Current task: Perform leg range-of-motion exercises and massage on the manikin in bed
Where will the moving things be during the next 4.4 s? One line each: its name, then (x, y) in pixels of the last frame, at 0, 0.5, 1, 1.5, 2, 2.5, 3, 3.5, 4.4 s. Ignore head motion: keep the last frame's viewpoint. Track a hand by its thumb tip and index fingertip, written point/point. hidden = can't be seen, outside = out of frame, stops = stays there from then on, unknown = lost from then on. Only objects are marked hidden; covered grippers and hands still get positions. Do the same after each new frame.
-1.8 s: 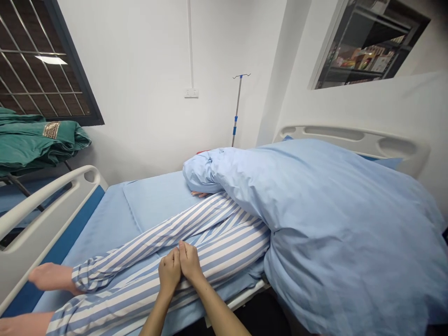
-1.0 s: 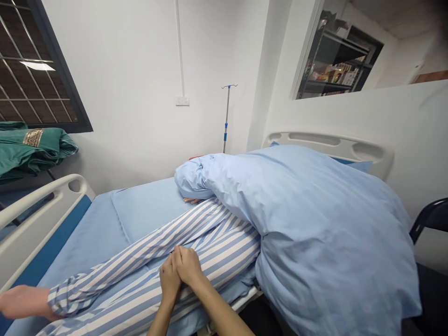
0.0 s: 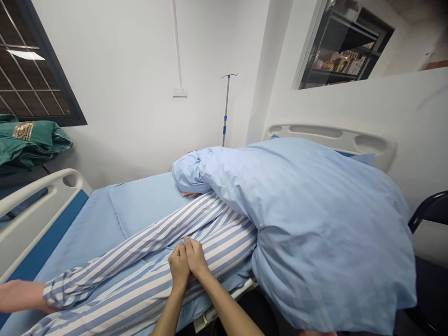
manikin leg in striped pajamas: (158, 287) (161, 283) (162, 282) (164, 281) (163, 278) (166, 279) (166, 276) (170, 277) (171, 277)
left hand: (182, 243)/(189, 250) (193, 237)/(195, 251) (193, 235)/(198, 249) (198, 233)/(202, 247) (201, 230)/(205, 244) (207, 227)/(212, 240) (210, 227)/(214, 239) (214, 225)/(219, 238) (220, 222)/(224, 234)
right hand: (186, 237)/(184, 252) (196, 236)/(192, 249) (199, 231)/(197, 245) (203, 232)/(201, 244) (206, 228)/(204, 241) (212, 226)/(210, 238) (215, 223)/(214, 236) (218, 224)/(217, 236) (223, 220)/(221, 231)

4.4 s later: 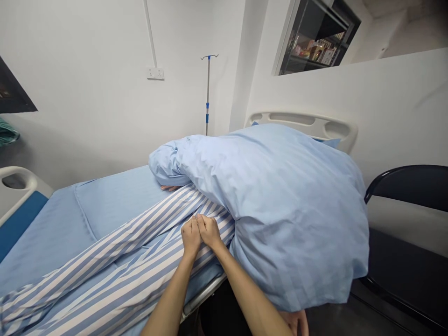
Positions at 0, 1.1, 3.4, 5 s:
manikin leg in striped pajamas: (137, 286) (144, 278) (119, 296) (96, 313)
left hand: (195, 217)/(200, 228) (200, 207)/(206, 219) (13, 327)/(28, 334) unknown
right hand: (198, 215)/(197, 226) (206, 207)/(205, 219) (164, 218)/(178, 225) outside

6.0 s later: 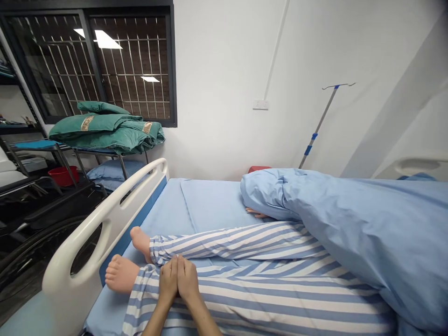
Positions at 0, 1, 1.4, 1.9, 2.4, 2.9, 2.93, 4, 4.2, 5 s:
left hand: (176, 260)/(180, 261) (188, 258)/(190, 269) (196, 250)/(195, 263) (196, 255)/(198, 266) (205, 249)/(203, 264) (209, 258)/(212, 268) (210, 259)/(212, 269) (222, 260)/(223, 273) (228, 260)/(227, 274) (239, 265)/(240, 279)
right hand: (180, 256)/(173, 267) (191, 256)/(184, 268) (200, 253)/(191, 264) (198, 254)/(191, 266) (210, 255)/(201, 268) (211, 256)/(205, 270) (212, 257)/(206, 270) (226, 259)/(219, 271) (230, 260)/(224, 270) (246, 264)/(236, 273)

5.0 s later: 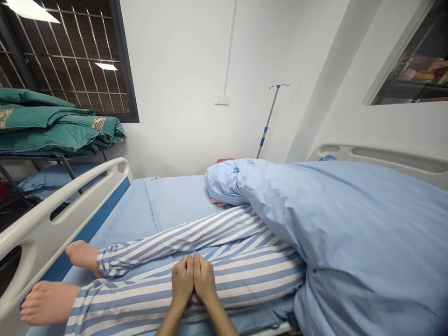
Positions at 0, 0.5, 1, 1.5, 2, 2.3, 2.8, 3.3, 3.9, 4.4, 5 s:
manikin leg in striped pajamas: (181, 289) (182, 288) (185, 289) (187, 289) (189, 289) (193, 291) (191, 291) (194, 290) (193, 290) (197, 288) (199, 288)
left hand: (191, 257)/(191, 270) (200, 252)/(202, 265) (207, 256)/(208, 268) (215, 252)/(217, 265) (220, 253)/(224, 268) (230, 241)/(230, 260) (228, 252)/(235, 267) (240, 239)/(238, 254) (239, 246)/(242, 261) (248, 239)/(250, 255) (254, 243)/(258, 256)
right hand: (196, 255)/(189, 265) (204, 251)/(199, 263) (210, 253)/(204, 264) (221, 248)/(216, 261) (225, 254)/(220, 266) (235, 249)/(230, 263) (231, 251)/(230, 264) (245, 246)/(239, 257) (244, 245)/(241, 257) (255, 242)/(251, 254) (259, 242)/(257, 254)

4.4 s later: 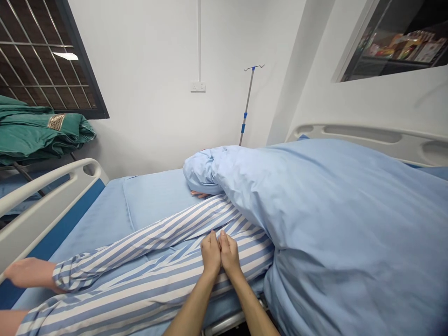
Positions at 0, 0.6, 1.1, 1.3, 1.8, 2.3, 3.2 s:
manikin leg in striped pajamas: (158, 289) (161, 289) (167, 284) (168, 283) (168, 282) (158, 291) (158, 290)
left hand: (215, 229)/(218, 245) (222, 232)/(227, 245) (230, 227)/(232, 242) (230, 228)/(234, 243) (241, 224)/(243, 239) (242, 230)/(247, 243) (95, 276)/(94, 291)
right hand: (222, 232)/(219, 244) (225, 232)/(225, 243) (236, 227)/(234, 240) (235, 227)/(233, 239) (246, 226)/(239, 235) (247, 224)/(245, 232) (248, 226)/(245, 231)

